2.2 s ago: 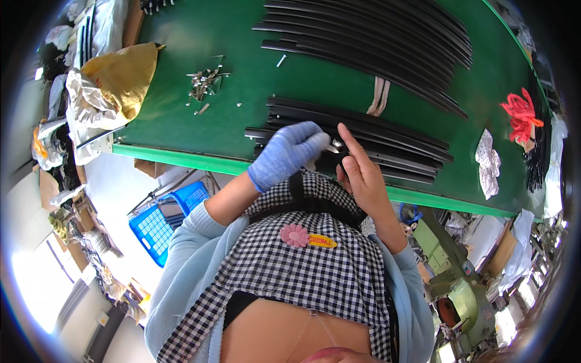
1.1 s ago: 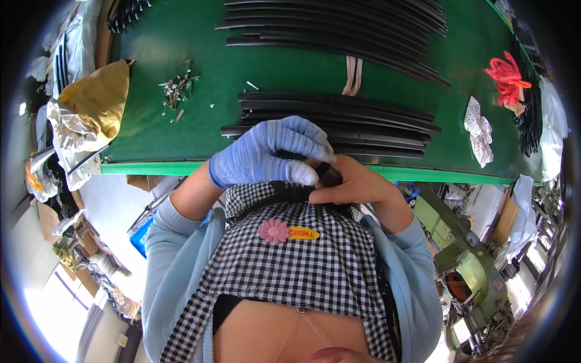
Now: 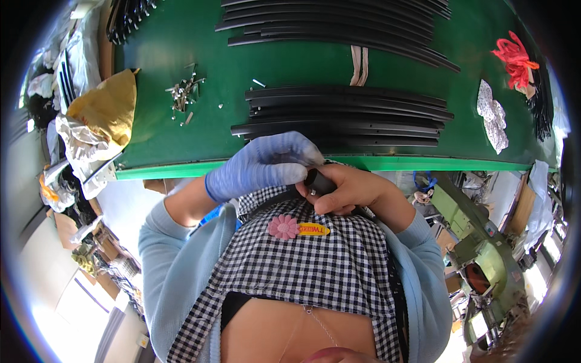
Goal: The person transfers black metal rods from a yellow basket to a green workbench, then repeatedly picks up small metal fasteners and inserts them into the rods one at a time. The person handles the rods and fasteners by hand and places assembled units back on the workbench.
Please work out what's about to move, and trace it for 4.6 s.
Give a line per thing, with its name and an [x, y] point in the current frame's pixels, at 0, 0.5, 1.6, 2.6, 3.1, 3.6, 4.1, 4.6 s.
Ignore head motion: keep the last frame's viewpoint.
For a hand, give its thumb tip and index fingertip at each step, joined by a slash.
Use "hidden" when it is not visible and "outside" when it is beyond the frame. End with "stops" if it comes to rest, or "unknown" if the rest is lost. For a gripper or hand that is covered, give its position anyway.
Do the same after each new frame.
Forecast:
black metal rod: [320, 183] [319, 163] hidden hidden hidden hidden hidden hidden
black metal rod: [350, 41] [350, 41] [350, 41] [353, 49] [343, 97] [337, 120] [337, 136] [341, 132]
small metal spring clip: hidden hidden [272, 105] [247, 99] [225, 94] [240, 125] [251, 133] [276, 128]
left hand: [302, 184]/[314, 165] [242, 137]/[248, 129] [264, 116]/[258, 110] [229, 101]/[239, 94] [201, 112]/[206, 88] [226, 131]/[254, 100] [236, 129]/[284, 110] [241, 139]/[251, 110]
right hand: [310, 210]/[299, 198] [328, 182]/[326, 162] [281, 113]/[276, 113] [334, 59]/[336, 42] [332, 115]/[341, 85] [341, 139]/[349, 106] [342, 157]/[351, 125] [346, 155]/[355, 126]

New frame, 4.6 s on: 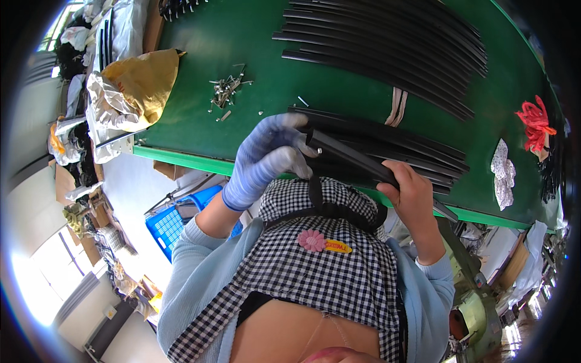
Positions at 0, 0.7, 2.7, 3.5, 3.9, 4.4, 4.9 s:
black metal rod: [377, 170] [387, 153] hidden hidden hidden hidden hidden
black metal rod: [386, 76] [386, 76] [391, 84] [381, 149] [380, 163] [385, 159] [377, 174]
small metal spring clip: hidden hidden [288, 64] [288, 146] [304, 152] [323, 144] [313, 173]
left hand: [291, 155]/[302, 129] [237, 121]/[235, 110] [272, 58]/[284, 57] [269, 148]/[319, 115] [295, 146]/[326, 135] [300, 146]/[308, 125] [312, 182]/[296, 179]
right hand: [372, 189]/[384, 164] [373, 164]/[379, 143] [350, 72]/[358, 72] [383, 132]/[396, 153] [387, 144]/[395, 163] [386, 145]/[394, 162] [377, 171]/[384, 168]

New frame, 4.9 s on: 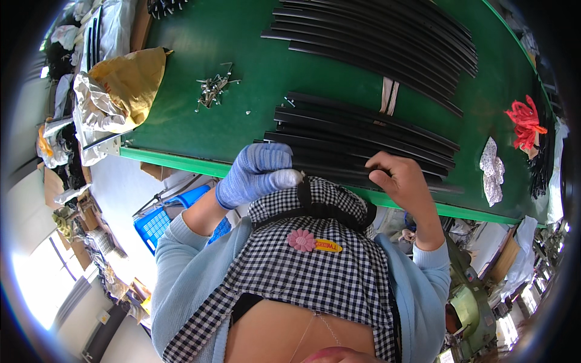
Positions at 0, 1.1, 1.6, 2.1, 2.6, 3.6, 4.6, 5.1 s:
black metal rod: [383, 70] [383, 70] [383, 70] [383, 70] [383, 70] [364, 139] [365, 166] [359, 183]
small metal spring clip: hidden hidden [200, 112] [293, 127] [296, 109] [262, 132] [305, 147] [298, 177]
left hand: [301, 183]/[284, 180] [197, 102]/[193, 97] [199, 112]/[194, 110] [298, 141]/[294, 111] [288, 110]/[291, 101] [242, 134]/[281, 103] [289, 152]/[288, 127] [289, 182]/[286, 180]
right hand: [366, 170]/[373, 167] [342, 110]/[338, 104] [348, 116]/[347, 104] [296, 131]/[298, 127] [328, 77]/[336, 73] [341, 154]/[364, 132] [352, 182]/[369, 171] [353, 197]/[357, 179]

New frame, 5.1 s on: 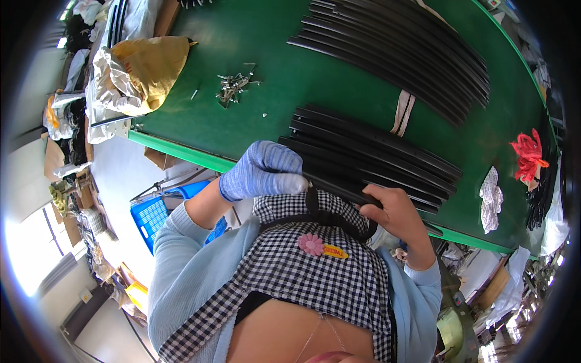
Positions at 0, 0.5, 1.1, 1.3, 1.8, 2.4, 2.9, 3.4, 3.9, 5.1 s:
black metal rod: [365, 197] [378, 166] hidden hidden hidden hidden hidden hidden hidden hidden
black metal rod: [386, 75] [386, 75] [386, 75] [386, 75] [378, 73] [428, 140] [414, 170] [412, 178] [405, 202] [370, 206]
small metal spring clip: hidden hidden [325, 133] [327, 132] [296, 115] [304, 132] [346, 199] [328, 166] [299, 172] [310, 184]
left hand: [303, 187]/[299, 186] [256, 84]/[258, 76] [320, 148]/[317, 139] [327, 152]/[323, 123] [285, 113]/[290, 106] [279, 145]/[284, 114] [325, 229]/[342, 175] [294, 198]/[305, 140] [284, 194]/[310, 142] [310, 168]/[332, 166]
right hand: [359, 210]/[364, 193] [348, 163]/[351, 144] [328, 133]/[314, 152] [333, 126]/[321, 151] [348, 72]/[363, 63] [414, 145]/[432, 129] [413, 162]/[431, 149] [404, 184]/[427, 169] [377, 197]/[399, 185] [364, 221]/[381, 211]

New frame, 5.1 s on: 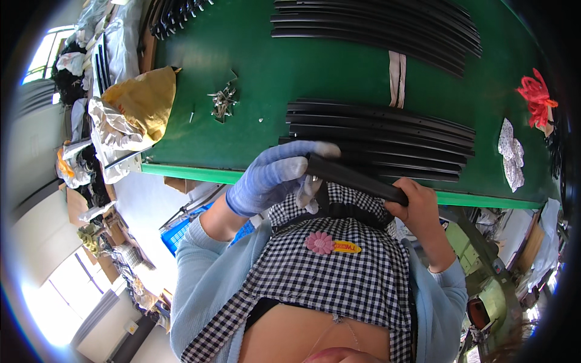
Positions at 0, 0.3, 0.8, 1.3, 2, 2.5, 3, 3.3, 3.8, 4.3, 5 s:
black metal rod: [377, 188] [374, 193] [388, 158] [379, 148] hidden hidden hidden hidden hidden hidden hidden
black metal rod: hidden hidden hidden hidden [375, 44] [375, 44] [375, 44] [375, 44] [375, 44] [469, 89] [366, 177]
small metal spring clip: [313, 178] [314, 181] [302, 146] hidden hidden hidden hidden hidden hidden hidden hidden
small metal spring clip: hidden hidden hidden hidden [332, 108] [335, 130] [324, 126] [328, 114] [272, 36] [282, 105] [275, 128]
left hand: [299, 162]/[327, 155] [310, 197]/[301, 175] [262, 127]/[267, 121] [234, 80]/[227, 76] [316, 116]/[320, 106] [329, 132]/[326, 121] [318, 113]/[330, 115] [321, 112]/[330, 113] [260, 31]/[267, 35] [260, 95]/[275, 97] [246, 154]/[257, 112]
right hand: [380, 204]/[396, 191] [381, 215]/[390, 202] [389, 176]/[391, 151] [364, 154]/[363, 139] [332, 118]/[323, 117] [332, 123]/[335, 126] [324, 131]/[328, 120] [329, 125]/[334, 119] [408, 68]/[404, 69] [496, 83]/[479, 66] [392, 184]/[392, 165]

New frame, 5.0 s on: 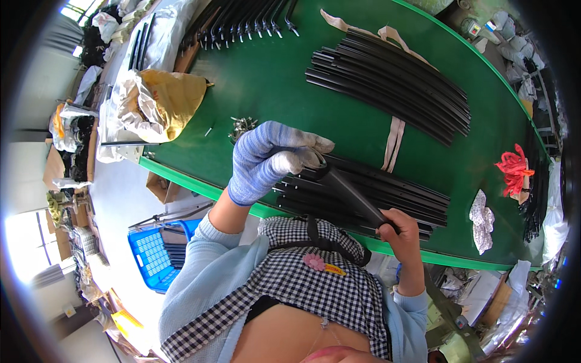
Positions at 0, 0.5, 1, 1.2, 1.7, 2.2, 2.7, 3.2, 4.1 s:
black metal rod: [368, 208] [364, 211] [356, 222] [354, 223] [358, 220] [363, 195] hidden hidden hidden
black metal rod: [386, 107] [386, 107] [386, 107] [386, 107] [386, 107] [386, 107] [386, 107] [386, 107] [373, 132]
small metal spring clip: [316, 160] [324, 175] [322, 183] [321, 186] [320, 191] hidden hidden hidden hidden
small metal spring clip: hidden hidden hidden hidden hidden hidden [249, 157] [326, 184] [269, 122]
left hand: [292, 172]/[304, 145] [313, 176]/[334, 163] [317, 172]/[335, 186] [309, 183]/[331, 191] [308, 183]/[314, 170] [239, 144]/[232, 139] [254, 162]/[252, 161] [326, 198]/[324, 168] [261, 127]/[267, 116]
right hand: [375, 228]/[376, 215] [374, 234]/[370, 221] [368, 235]/[359, 229] [366, 239]/[357, 232] [370, 232]/[359, 230] [348, 192]/[348, 177] [340, 185]/[342, 172] [330, 176]/[322, 173] [377, 140]/[388, 129]

